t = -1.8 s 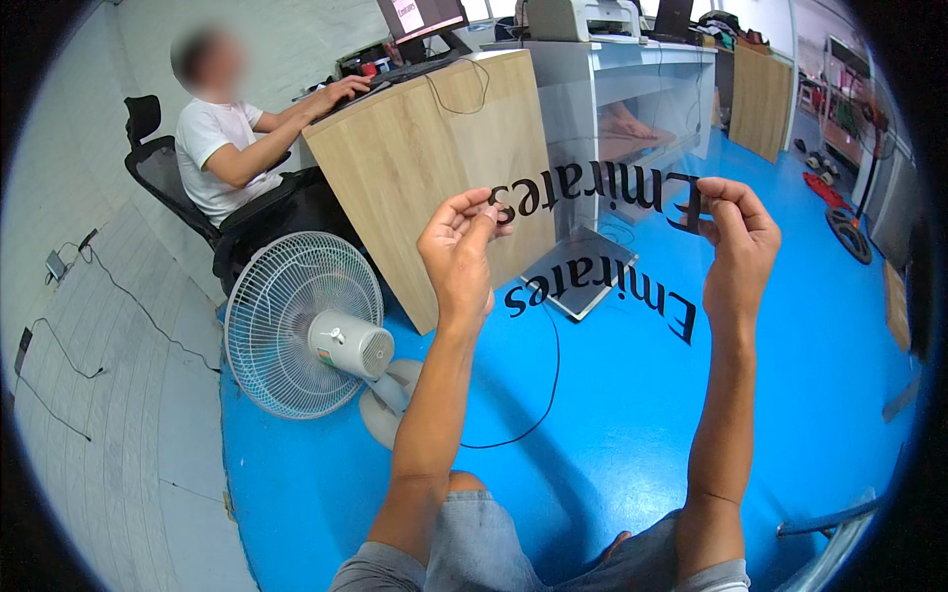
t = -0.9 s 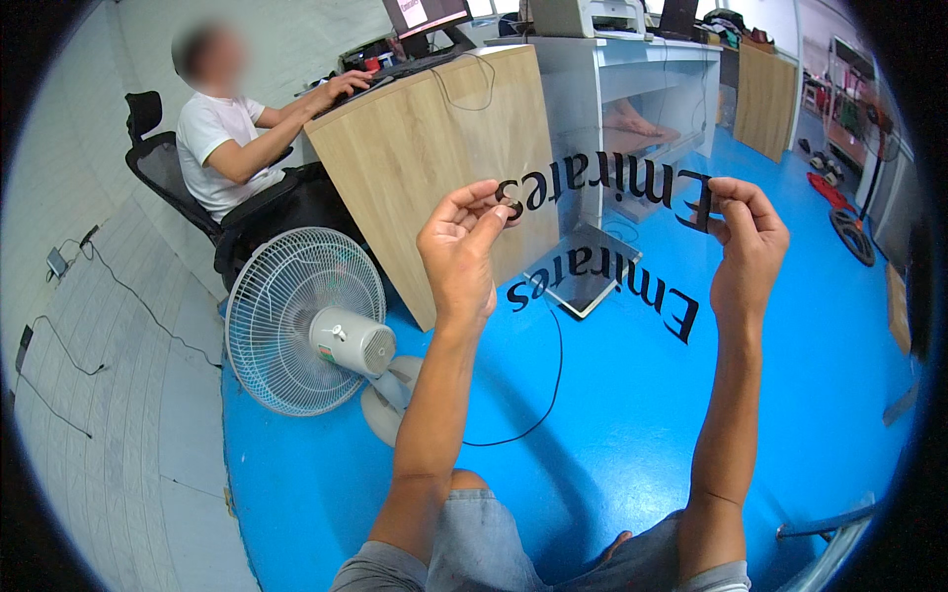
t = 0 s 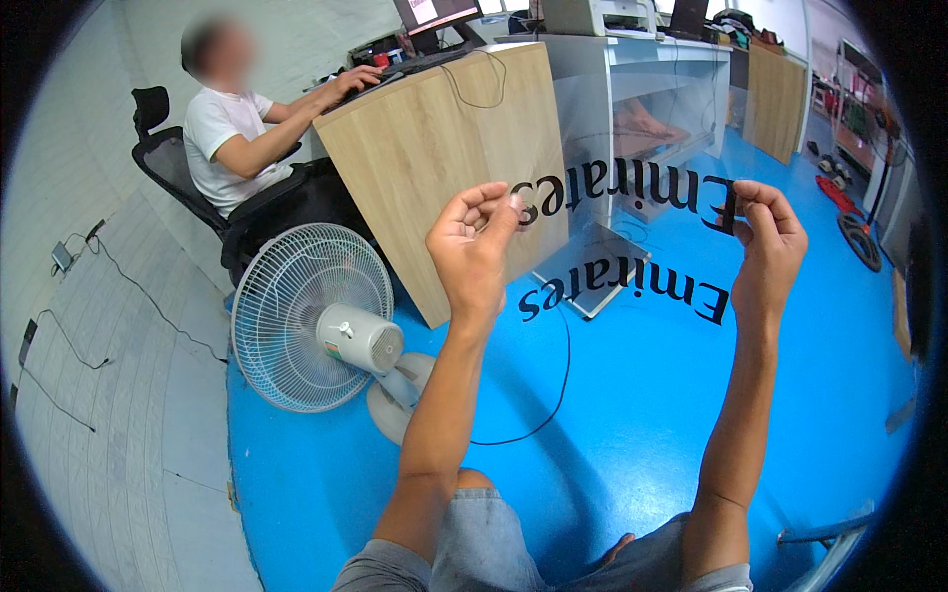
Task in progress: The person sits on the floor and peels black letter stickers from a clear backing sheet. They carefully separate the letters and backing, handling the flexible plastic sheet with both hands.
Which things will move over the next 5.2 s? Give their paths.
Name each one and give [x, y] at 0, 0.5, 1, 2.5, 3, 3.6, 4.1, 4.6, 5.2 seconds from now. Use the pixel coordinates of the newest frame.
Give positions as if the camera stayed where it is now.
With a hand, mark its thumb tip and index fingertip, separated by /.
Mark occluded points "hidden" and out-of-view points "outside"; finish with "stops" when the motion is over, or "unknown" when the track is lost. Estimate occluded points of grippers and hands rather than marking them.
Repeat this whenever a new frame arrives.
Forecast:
clear plastic sheet with black Emirates lettering: [627, 207] [624, 216] [624, 214] [624, 232] [622, 236] [586, 233] [572, 213] [595, 226] [592, 228]
left hand: [505, 194]/[505, 189] [507, 200]/[510, 191] [516, 208]/[511, 182] [526, 212]/[524, 194] [524, 217]/[526, 188] [572, 225]/[539, 173] [582, 235]/[547, 176] [601, 254]/[582, 185] [587, 227]/[599, 213]
right hand: [750, 197]/[734, 187] [748, 199]/[734, 187] [746, 199]/[733, 187] [737, 203]/[725, 196] [730, 208]/[719, 199] [596, 245]/[598, 205] [596, 249]/[595, 222] [623, 240]/[633, 240] [611, 250]/[624, 252]

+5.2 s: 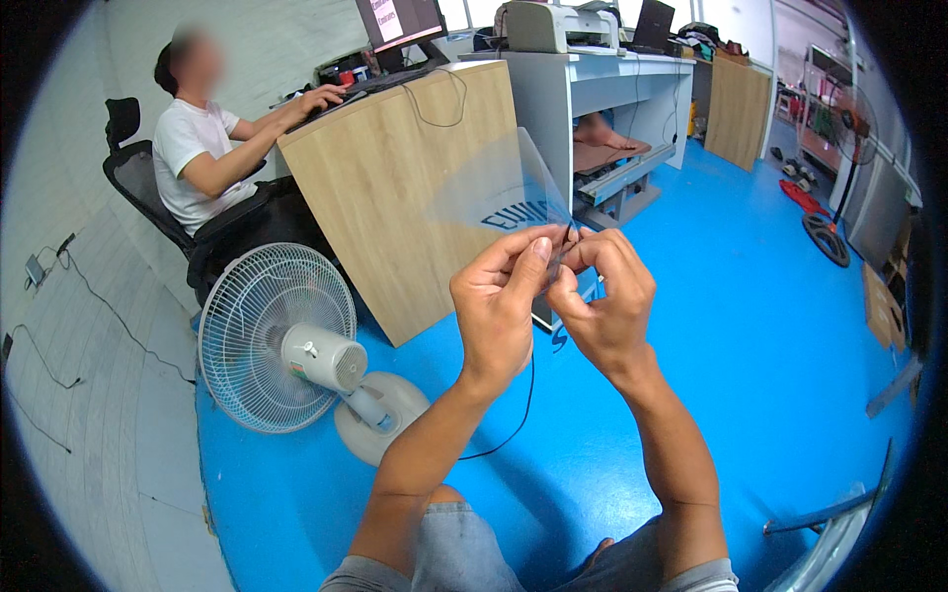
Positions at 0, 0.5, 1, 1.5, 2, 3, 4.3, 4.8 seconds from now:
clear plastic sheet with black Emirates lettering: [545, 244] [554, 267] [557, 282] [556, 285] [554, 293] [551, 305] stops
left hand: [540, 243]/[552, 229] [534, 239]/[546, 230] [545, 244]/[558, 237] [542, 244]/[549, 239] [546, 246]/[552, 243] [526, 243]/[535, 244] stops
right hand: [565, 265]/[577, 266] [569, 271]/[579, 265] [575, 266]/[582, 261] [575, 270]/[583, 268] [586, 280]/[593, 273] [588, 286]/[599, 285] [564, 265]/[567, 242] [585, 241]/[577, 207]

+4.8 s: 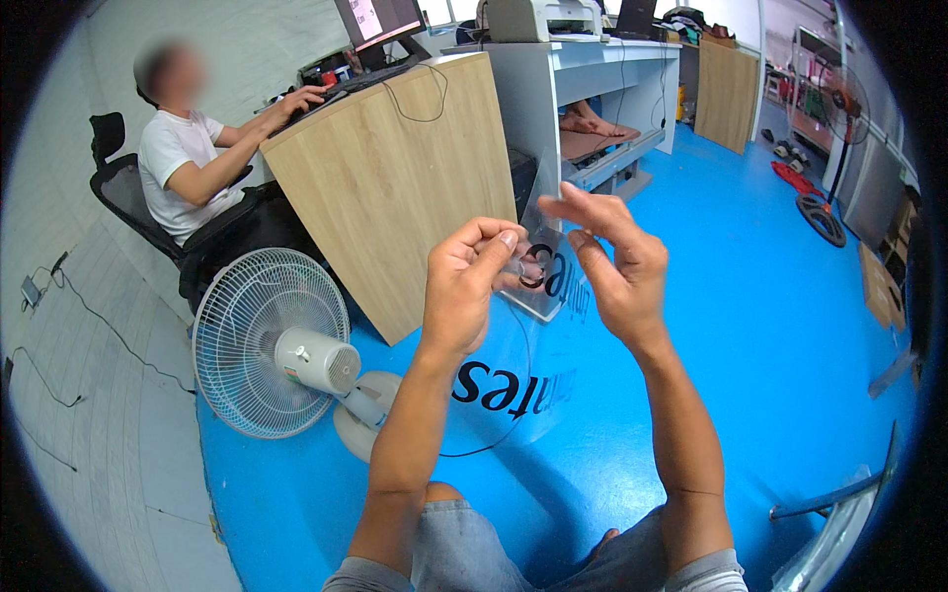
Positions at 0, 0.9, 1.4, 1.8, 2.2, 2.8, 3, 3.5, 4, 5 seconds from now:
clear plastic sheet with black Emirates lettering: [545, 299] [547, 275] [530, 240] [524, 249] [543, 234] [549, 228] [550, 214] [579, 211] [591, 220] [582, 277]
left hand: [508, 234]/[522, 232] [523, 249]/[521, 223] [521, 252]/[525, 222] [513, 241]/[515, 214] [514, 245]/[521, 220] [514, 242]/[518, 220] [501, 239]/[499, 216] [529, 243]/[535, 222] [513, 238]/[511, 212] [483, 222]/[493, 207]
right hand: [570, 232]/[560, 198] [549, 252]/[573, 260] [547, 256]/[554, 261] [548, 245]/[560, 270] [533, 250]/[538, 268] [532, 245]/[537, 262] [536, 244]/[532, 250] [548, 240]/[541, 245] [545, 245]/[536, 250] [508, 282]/[503, 248]

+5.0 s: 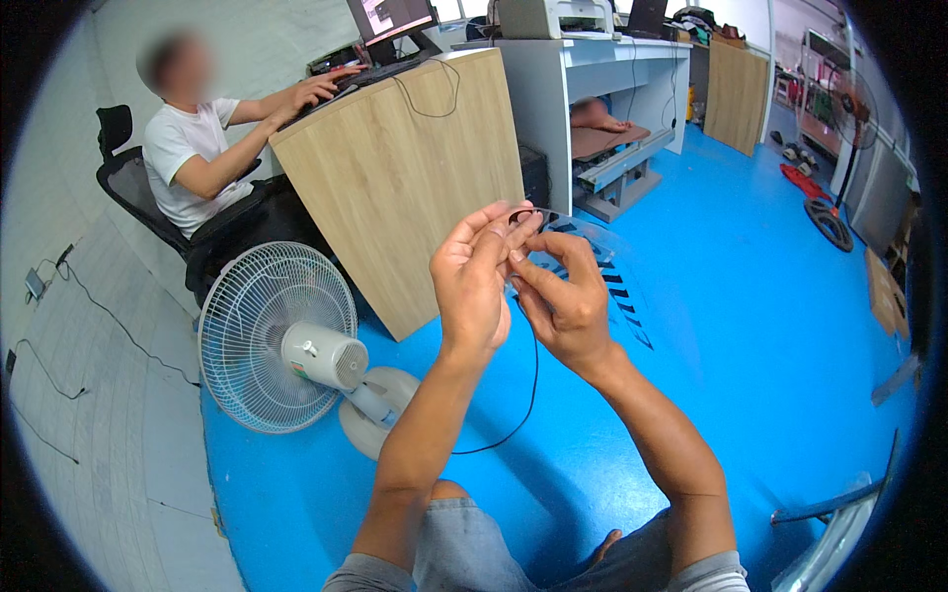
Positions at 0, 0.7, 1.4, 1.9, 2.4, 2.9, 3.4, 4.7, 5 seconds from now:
clear plastic sheet with black Emirates lettering: [595, 278] [568, 269] [587, 271] [571, 287] [566, 345] [597, 342] [592, 345] [532, 294] [589, 318]
left hand: [497, 220]/[507, 205] [510, 227]/[514, 208] [504, 223]/[506, 207] [513, 225]/[524, 212] [556, 257]/[573, 251] [561, 262]/[554, 257] [550, 250]/[558, 262] [532, 249]/[529, 249] [537, 253]/[538, 255]
right hand: [521, 281]/[517, 247] [522, 287]/[516, 266] [514, 287]/[515, 250] [561, 256]/[575, 207] [634, 232]/[643, 237] [652, 226]/[666, 239] [658, 232]/[673, 244] [548, 258]/[557, 248] [553, 252]/[563, 251]

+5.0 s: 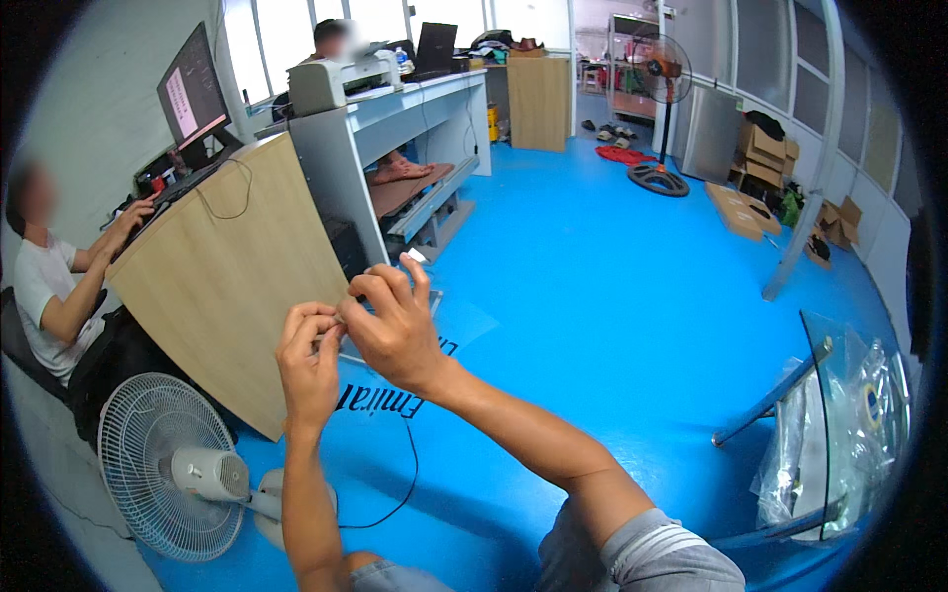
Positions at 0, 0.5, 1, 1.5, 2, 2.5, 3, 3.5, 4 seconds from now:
clear plastic sheet with black Emirates lettering: [403, 367] [402, 370] [379, 395] [376, 394] [373, 394] [377, 385] [360, 400] [359, 412] [352, 426]
left hand: [336, 326]/[338, 328] [335, 320]/[341, 325] [330, 327]/[333, 332] [341, 327]/[342, 323] [335, 324]/[342, 321] [320, 327]/[325, 322] [318, 334]/[319, 333] stops
right hand: [348, 321]/[356, 318] [358, 317]/[365, 313] [355, 329]/[360, 319] [364, 322]/[365, 318] [365, 332]/[359, 324] [366, 340]/[343, 326] [361, 364]/[365, 363] [362, 378]/[365, 372] [365, 365]/[346, 350]

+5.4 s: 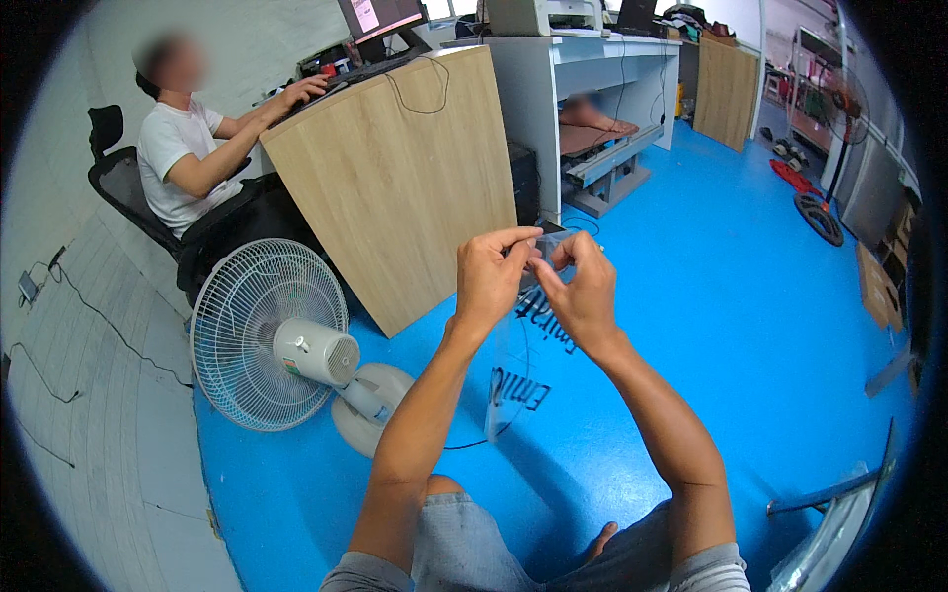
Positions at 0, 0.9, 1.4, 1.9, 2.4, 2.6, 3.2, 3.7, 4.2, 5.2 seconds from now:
clear plastic sheet with black Emirates lettering: [533, 333] [567, 288] [563, 299] [551, 307] [555, 303] [550, 320] [515, 342] [523, 317] [543, 293] [588, 334]
left hand: [529, 238]/[537, 231] [510, 217]/[519, 214] [533, 225]/[535, 229] [470, 214]/[481, 225] [478, 218]/[477, 232] [481, 223]/[476, 233] [479, 246]/[466, 254] [461, 232]/[452, 238] [489, 228]/[480, 230] [536, 249]/[538, 250]
right hand: [537, 262]/[562, 263] [563, 229]/[580, 246] [544, 246]/[575, 271] [560, 254]/[586, 269] [564, 279]/[534, 250] [542, 299]/[511, 289] [537, 328]/[528, 310] [557, 309]/[561, 303] [572, 244]/[596, 242] [563, 264]/[584, 268]

